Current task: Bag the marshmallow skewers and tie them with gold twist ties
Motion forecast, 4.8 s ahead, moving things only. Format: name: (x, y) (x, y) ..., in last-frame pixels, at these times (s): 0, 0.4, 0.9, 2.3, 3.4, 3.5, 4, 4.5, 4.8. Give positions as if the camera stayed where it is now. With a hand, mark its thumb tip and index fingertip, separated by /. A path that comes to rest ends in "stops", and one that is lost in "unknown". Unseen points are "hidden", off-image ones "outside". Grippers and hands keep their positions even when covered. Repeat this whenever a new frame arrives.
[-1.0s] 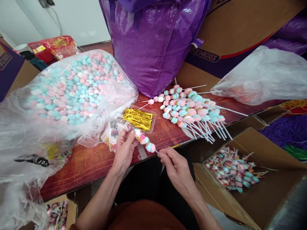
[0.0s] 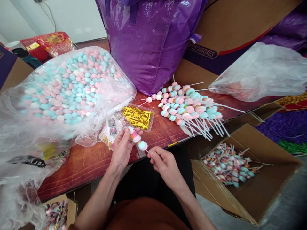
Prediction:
pastel marshmallow skewer: (137, 138) (136, 134) (134, 135) (129, 134) stops
left hand: (131, 128)/(134, 130) (140, 132)/(142, 132) (129, 125)/(132, 127) (129, 126)/(131, 126) (129, 126)/(133, 129) (131, 128)/(136, 131) (136, 131)/(136, 130) (137, 131)/(137, 131) (132, 127)/(135, 129)
right hand: (148, 150)/(149, 158) (148, 147)/(147, 155) (149, 148)/(146, 155) (141, 146)/(137, 138) (141, 145)/(134, 141) (141, 144)/(134, 140) (141, 142)/(135, 141) (140, 140)/(135, 137) (140, 150)/(138, 157)

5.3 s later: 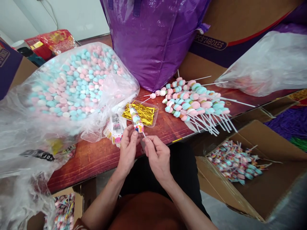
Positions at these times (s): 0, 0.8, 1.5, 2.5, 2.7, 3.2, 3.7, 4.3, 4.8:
pastel marshmallow skewer: (136, 119) (135, 120) (135, 121) (134, 123) (135, 123) (133, 125) (131, 123) (133, 120) (128, 127)
clear printed candy bag: (136, 118) (135, 120) (134, 120) (134, 122) (134, 122) (133, 125) (131, 123) (133, 120) (128, 127)
left hand: (138, 131)/(137, 126) (136, 132)/(140, 129) (134, 132)/(139, 130) (134, 132)/(138, 133) (134, 136)/(138, 138) (136, 143)/(138, 147) (134, 138)/(132, 132) (130, 136)/(133, 135) (136, 145)/(135, 152)
right hand: (147, 139)/(143, 144) (147, 139)/(144, 145) (146, 142)/(143, 148) (148, 142)/(145, 147) (148, 142)/(143, 148) (145, 142)/(142, 148) (143, 144)/(139, 149) (139, 145)/(138, 152) (142, 140)/(140, 148)

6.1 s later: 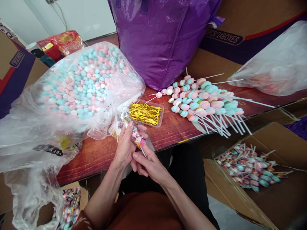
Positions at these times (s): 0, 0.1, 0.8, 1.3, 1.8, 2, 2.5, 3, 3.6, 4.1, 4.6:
pastel marshmallow skewer: (132, 130) (132, 130) (133, 126) (130, 126) (130, 122) (121, 128) (118, 122) (123, 121) (140, 120) (143, 120) (144, 122)
clear printed candy bag: (132, 130) (132, 130) (133, 126) (130, 126) (130, 122) (121, 128) (118, 122) (123, 121) (140, 120) (143, 120) (144, 122)
gold twist tie: hidden hidden hidden hidden hidden hidden hidden hidden (133, 132) (139, 135) (141, 135)
left hand: (133, 122)/(135, 124) (132, 121)/(136, 123) (138, 129)/(142, 129) (139, 131)/(141, 131) (137, 136)/(141, 133) (123, 138)/(129, 132) (119, 132)/(122, 136) (127, 128)/(125, 133) (137, 131)/(134, 132) (140, 132)/(137, 137) (142, 134)/(140, 136)
right hand: (133, 152)/(130, 136) (134, 152)/(130, 139) (134, 148)/(129, 145) (139, 151)/(139, 161) unknown

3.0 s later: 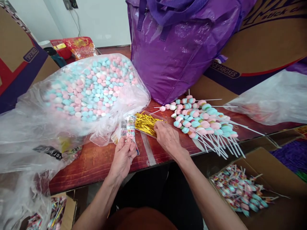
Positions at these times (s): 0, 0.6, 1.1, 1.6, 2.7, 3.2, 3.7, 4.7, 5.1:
pastel marshmallow skewer: (130, 130) (147, 131) (151, 132) (151, 134) (157, 177) (176, 159) hidden hidden hidden
clear printed candy bag: (130, 130) (147, 131) (151, 132) (151, 134) (157, 177) (176, 159) hidden hidden hidden
gold twist tie: hidden (139, 142) (146, 146) (147, 147) (167, 156) (179, 180) hidden hidden hidden
clear printed candy bag: hidden hidden hidden hidden hidden hidden (125, 136) (154, 148) (157, 145)
left hand: (134, 137)/(130, 142) (143, 142)/(139, 142) (148, 144)/(142, 147) (149, 146)/(145, 148) (156, 146)/(160, 148) (171, 165)/(172, 166) (125, 137)/(124, 141) (154, 142)/(152, 147) (154, 140)/(147, 142)
right hand: (159, 128)/(155, 129) (144, 144)/(146, 149) (150, 146)/(150, 151) (151, 149)/(152, 153) (175, 157)/(171, 163) (180, 184)/(175, 186) unknown

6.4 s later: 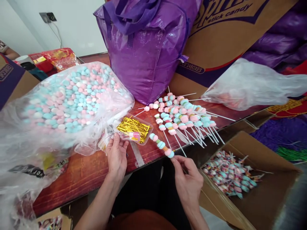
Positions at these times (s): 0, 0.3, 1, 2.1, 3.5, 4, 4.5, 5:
clear printed candy bag: (125, 135) (126, 135) (132, 142) (135, 137) (117, 134) (111, 131) (114, 127) (125, 126)
pastel marshmallow skewer: (162, 146) (171, 150) (149, 153) (137, 139) (117, 135) (111, 132) (114, 129) (125, 127)
left hand: (119, 132)/(118, 134) (119, 132)/(119, 134) (128, 135)/(128, 137) (142, 142)/(142, 141) (117, 145)/(120, 147) (118, 142)/(114, 147) (116, 138)/(113, 139) (127, 140)/(122, 139)
right hand: (175, 158)/(173, 159) (183, 165)/(182, 168) (166, 162)/(164, 165) (146, 152)/(150, 163) (134, 128)/(132, 130) (132, 129)/(130, 130) (136, 126)/(133, 129) (135, 142)/(133, 148)

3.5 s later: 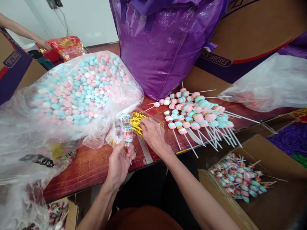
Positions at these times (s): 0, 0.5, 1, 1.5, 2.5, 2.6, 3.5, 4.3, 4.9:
clear printed candy bag: (127, 129) (121, 126) (123, 122) (136, 121) (156, 135) (157, 134) (160, 133) (160, 146) (279, 176)
pastel marshmallow skewer: (127, 130) (121, 127) (124, 123) (136, 122) (156, 135) (157, 134) (160, 133) (160, 146) (279, 176)
gold twist tie: hidden hidden hidden (137, 136) (149, 151) (150, 149) (155, 147) (164, 160) (266, 182)
left hand: (127, 141)/(130, 143) (128, 138)/(123, 142) (126, 133)/(122, 134) (138, 136)/(132, 135) (152, 146)/(149, 149) (150, 143)/(149, 147) (159, 149)/(153, 148) (152, 152)/(159, 161) (118, 138)/(120, 139)
right hand: (144, 124)/(140, 126) (141, 125)/(138, 126) (146, 122)/(142, 125) (146, 139)/(144, 144) (151, 150)/(153, 154) (153, 148)/(154, 153) (163, 152)/(155, 149) (166, 161)/(160, 161) (263, 175)/(252, 178)

